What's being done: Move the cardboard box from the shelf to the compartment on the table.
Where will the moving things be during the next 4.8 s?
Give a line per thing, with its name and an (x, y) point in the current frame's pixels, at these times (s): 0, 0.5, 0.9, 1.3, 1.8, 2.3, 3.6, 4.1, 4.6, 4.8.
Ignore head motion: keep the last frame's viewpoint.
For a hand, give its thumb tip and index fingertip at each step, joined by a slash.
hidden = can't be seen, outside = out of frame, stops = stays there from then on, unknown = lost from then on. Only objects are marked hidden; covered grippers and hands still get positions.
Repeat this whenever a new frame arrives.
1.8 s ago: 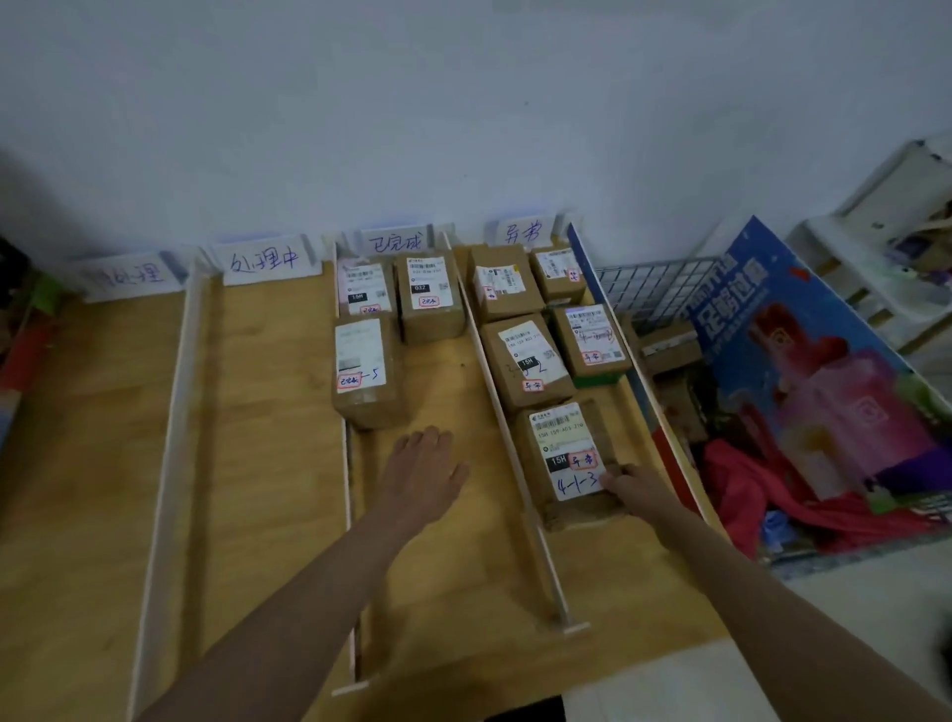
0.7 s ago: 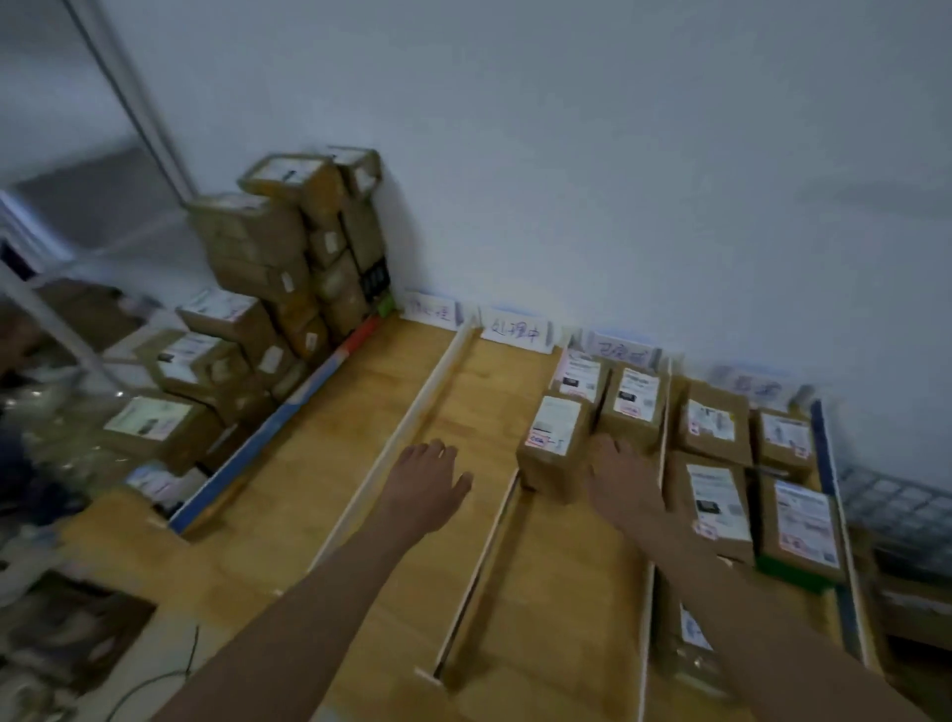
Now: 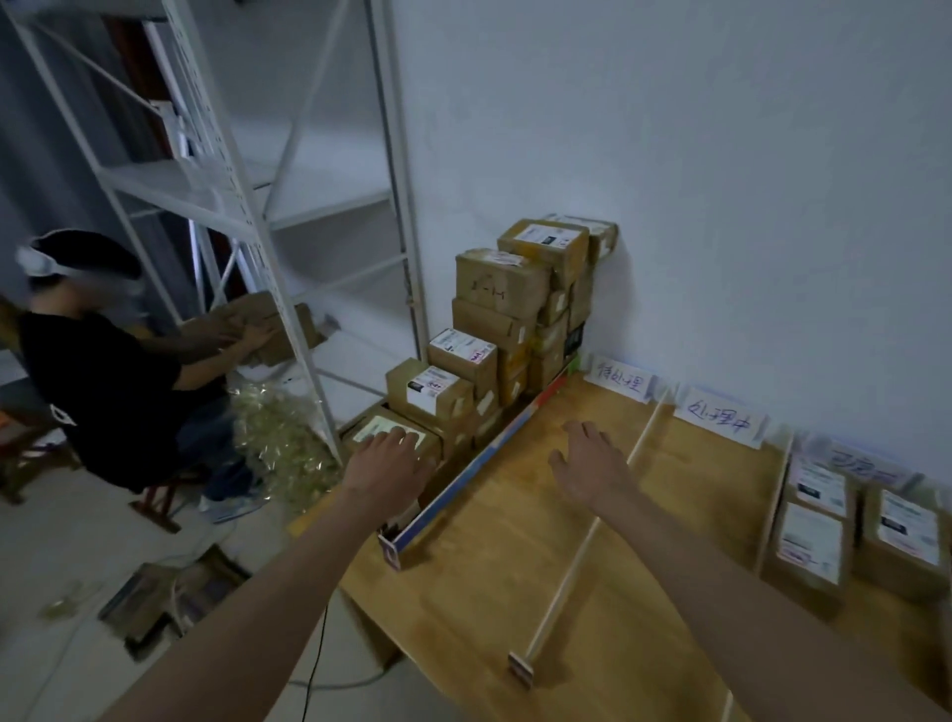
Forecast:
cardboard box with yellow tape: (544, 249) (544, 249) (544, 249) (544, 249) (546, 239) (557, 195) (760, 574) outside outside outside
left hand: (428, 458)/(418, 441) (433, 334)/(424, 328) (477, 258)/(469, 252) (506, 232)/(494, 233) (514, 221)/(506, 234) (521, 158)/(518, 159) (645, 468)/(656, 448) outside/(835, 680) outside outside
right hand: (554, 446)/(565, 427) (523, 334)/(535, 331) (551, 268)/(569, 268) (571, 240)/(587, 248) (567, 237)/(571, 242) (568, 196)/(606, 190) (778, 590)/(775, 623) outside outside outside

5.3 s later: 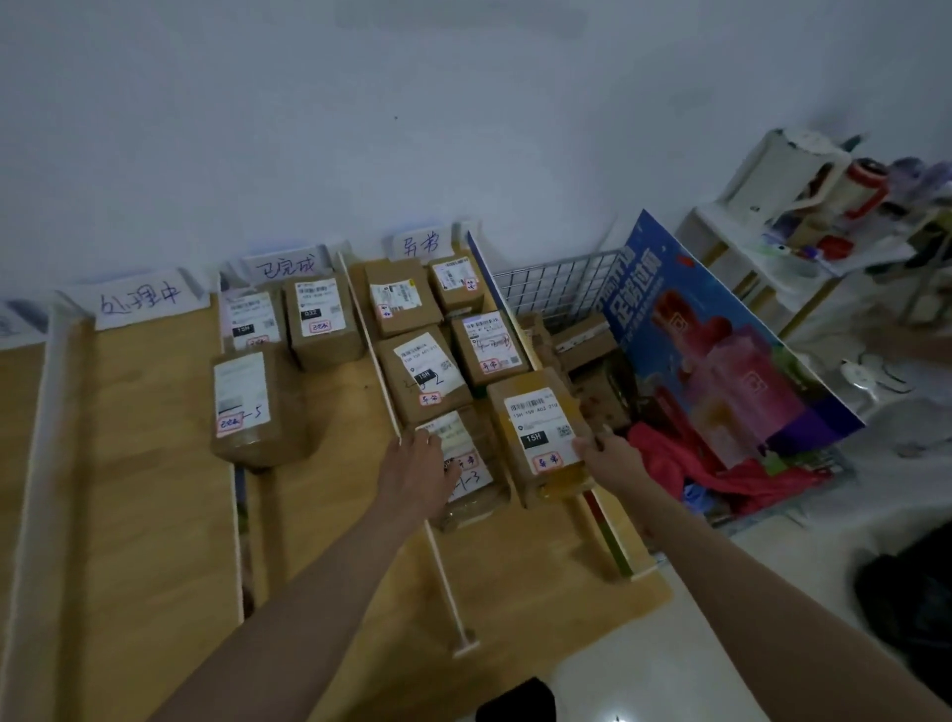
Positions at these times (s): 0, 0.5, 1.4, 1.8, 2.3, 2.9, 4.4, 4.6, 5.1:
cardboard box with yellow tape: (540, 436) (523, 425) (516, 418) (519, 432) stops
left hand: (456, 456)/(435, 447) (472, 473)/(443, 441) (467, 472)/(440, 429) (417, 375)/(385, 351) (25, 500)/outside outside outside outside outside
right hand: (581, 440)/(583, 452) (553, 428)/(558, 439) (550, 443)/(551, 423) (498, 349)/(497, 328) (212, 384)/(211, 338) outside outside outside outside

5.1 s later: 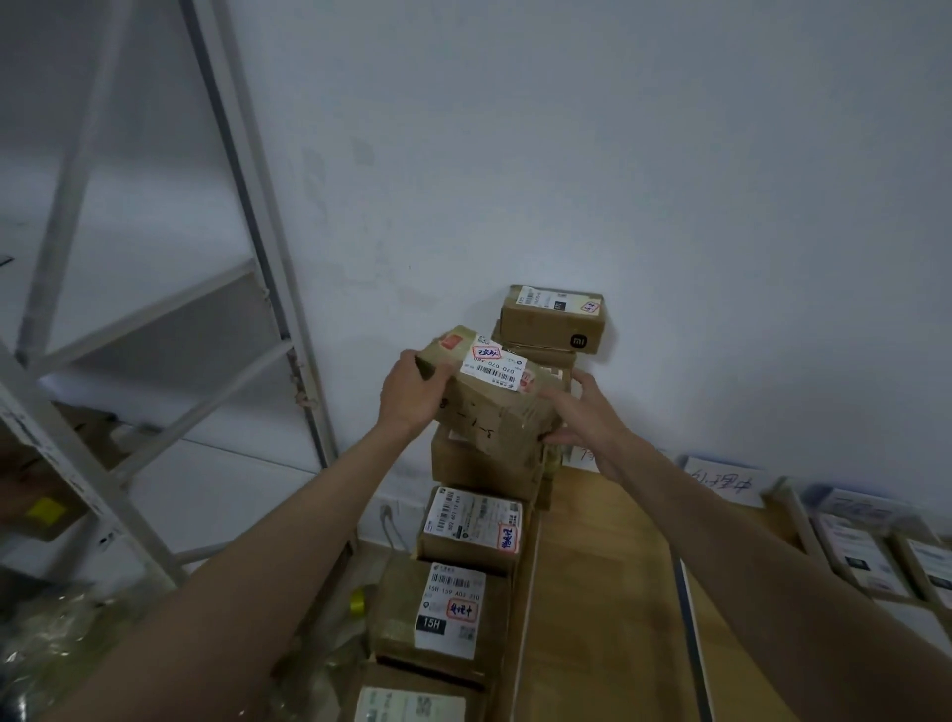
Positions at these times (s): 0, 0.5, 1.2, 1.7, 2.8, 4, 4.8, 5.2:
worn cardboard box with handwriting and small label: (492, 396) (534, 430) (758, 612) outside outside outside outside outside
left hand: (451, 356)/(429, 356) (498, 362)/(484, 355) (689, 556)/(665, 520) (856, 699)/(803, 643) outside outside/(947, 661) outside (518, 616)/(479, 582)
right hand: (527, 384)/(560, 367) (572, 437)/(591, 452) (816, 644)/(847, 665) outside outside outside outside/(896, 649) (667, 582)/(668, 548)

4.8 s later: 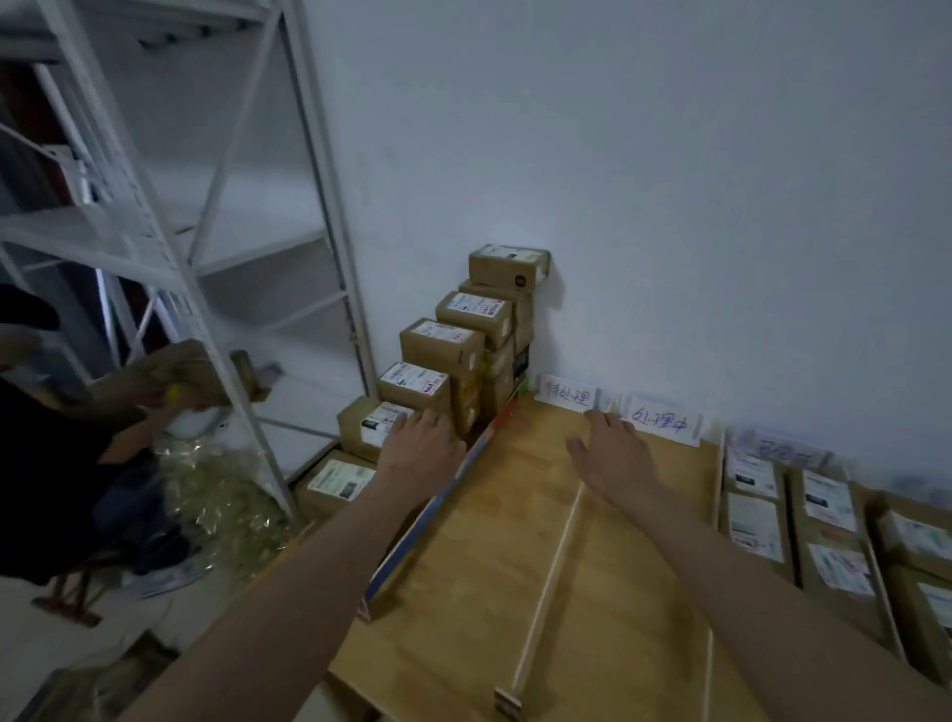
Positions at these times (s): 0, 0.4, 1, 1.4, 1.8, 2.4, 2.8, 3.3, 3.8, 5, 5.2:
small cardboard box with red-stamped white label: (442, 347) (442, 347) (442, 347) (443, 345) (437, 324) (444, 332) (492, 330) (557, 404) (614, 444) stops
left hand: (462, 435)/(445, 429) (394, 388)/(385, 379) (405, 325)/(399, 323) (416, 327)/(411, 340) (411, 310)/(404, 317) (431, 294)/(432, 291) (452, 301)/(460, 309) (498, 388)/(497, 378) (546, 416)/(540, 406) (573, 417)/(564, 403) (570, 407)/(562, 396)
right hand: (574, 433)/(589, 413) (481, 382)/(499, 375) (461, 335)/(472, 343) (466, 339)/(467, 351) (454, 317)/(463, 323) (447, 328)/(461, 340) (496, 332)/(506, 347) (562, 409)/(567, 425) (621, 444)/(626, 466) (632, 442)/(643, 457) (633, 432)/(649, 435)

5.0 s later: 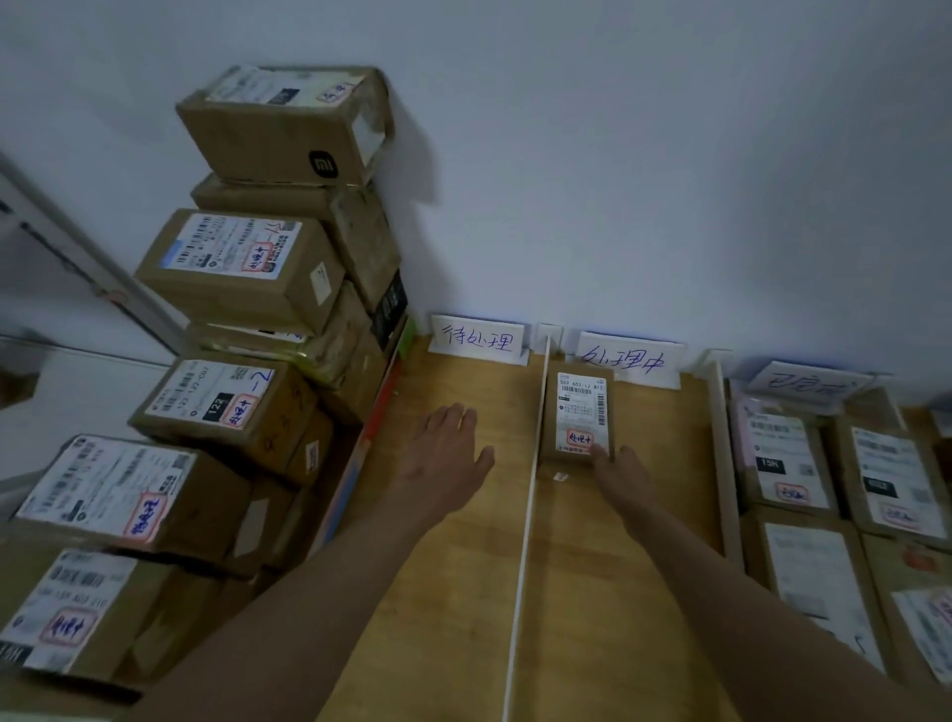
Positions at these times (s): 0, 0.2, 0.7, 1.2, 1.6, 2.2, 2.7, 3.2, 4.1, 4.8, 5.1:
cardboard box with black Mi logo: (287, 125) (287, 125) (287, 125) (287, 125) (287, 125) (285, 124) (265, 98) (194, 237) outside hidden hidden
left hand: (490, 440)/(471, 402) (482, 441)/(463, 405) (343, 465)/(330, 424) (81, 410)/(102, 363) (68, 265)/(87, 248) (195, 129)/(189, 122) (151, 76)/(165, 97) (50, 150)/(92, 170) (457, 651)/(473, 530) outside outside
right hand: (594, 443)/(610, 454) (599, 448)/(622, 437) (510, 437)/(536, 403) (284, 395)/(336, 354) (218, 252)/(281, 228) (318, 127)/(368, 126) (301, 53)/(348, 110) (92, 269)/(272, 283) outside unknown

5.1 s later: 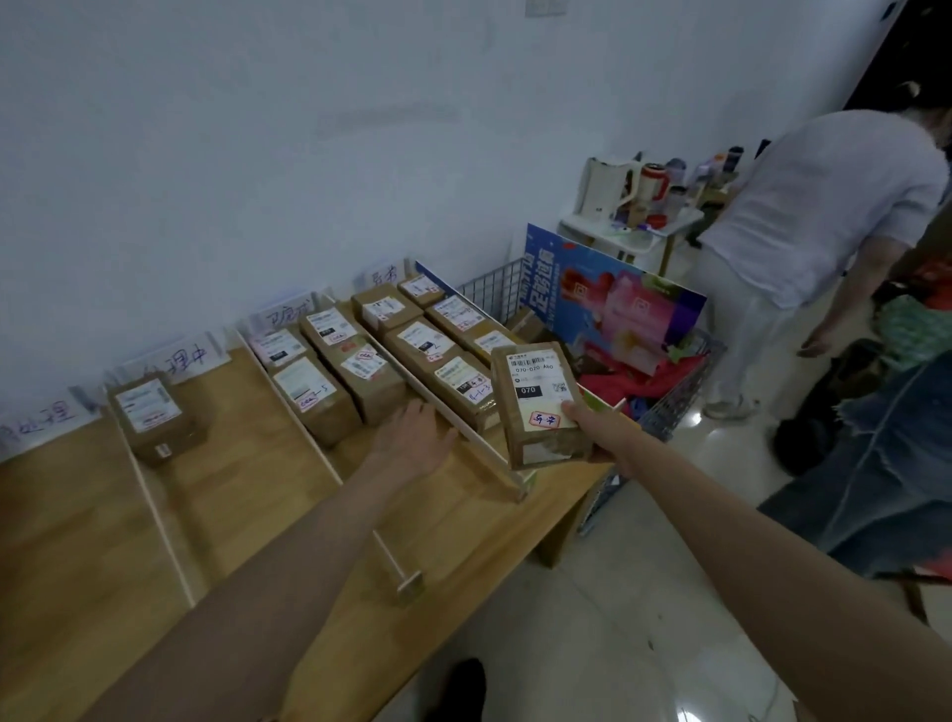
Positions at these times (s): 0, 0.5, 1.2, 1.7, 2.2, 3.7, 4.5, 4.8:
cardboard box with black Mi logo: (540, 403) (571, 392) (556, 394) (556, 392) (558, 391) hidden hidden hidden
left hand: (455, 425)/(433, 404) (505, 385)/(483, 380) (511, 391)/(489, 397) (512, 392)/(488, 397) (511, 394)/(488, 393) outside outside outside
right hand: (562, 401)/(564, 422) (590, 383)/(605, 407) (576, 385)/(586, 398) (572, 395)/(585, 397) (570, 386)/(582, 386) (27, 605)/(24, 566) outside outside

